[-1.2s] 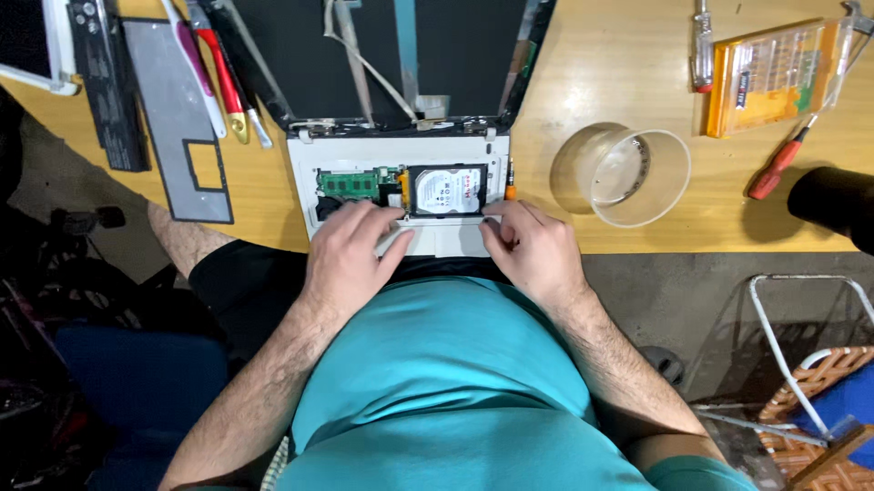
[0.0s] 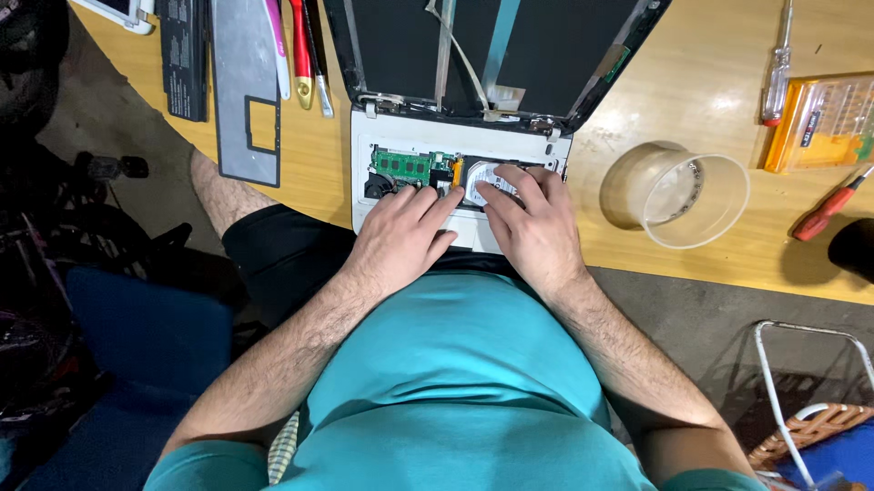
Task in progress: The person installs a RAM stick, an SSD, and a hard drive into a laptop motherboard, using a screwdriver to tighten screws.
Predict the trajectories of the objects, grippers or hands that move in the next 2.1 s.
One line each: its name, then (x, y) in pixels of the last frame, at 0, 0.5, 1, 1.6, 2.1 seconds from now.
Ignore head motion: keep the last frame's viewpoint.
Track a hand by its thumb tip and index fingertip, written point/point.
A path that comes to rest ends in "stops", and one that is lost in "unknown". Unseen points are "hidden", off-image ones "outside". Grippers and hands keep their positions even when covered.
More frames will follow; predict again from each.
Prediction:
small red and orange screwdriver: (555, 203) (555, 203) (555, 203) (548, 212) (575, 275)
left hand: (454, 232)/(460, 192) (455, 233)/(460, 194) (460, 235)/(465, 198) (541, 246)/(561, 224) (563, 246)/(568, 246)
right hand: (492, 200)/(480, 188) (492, 201)/(481, 191) (557, 239)/(569, 228) (548, 239)/(565, 221) (592, 291)/(596, 278)

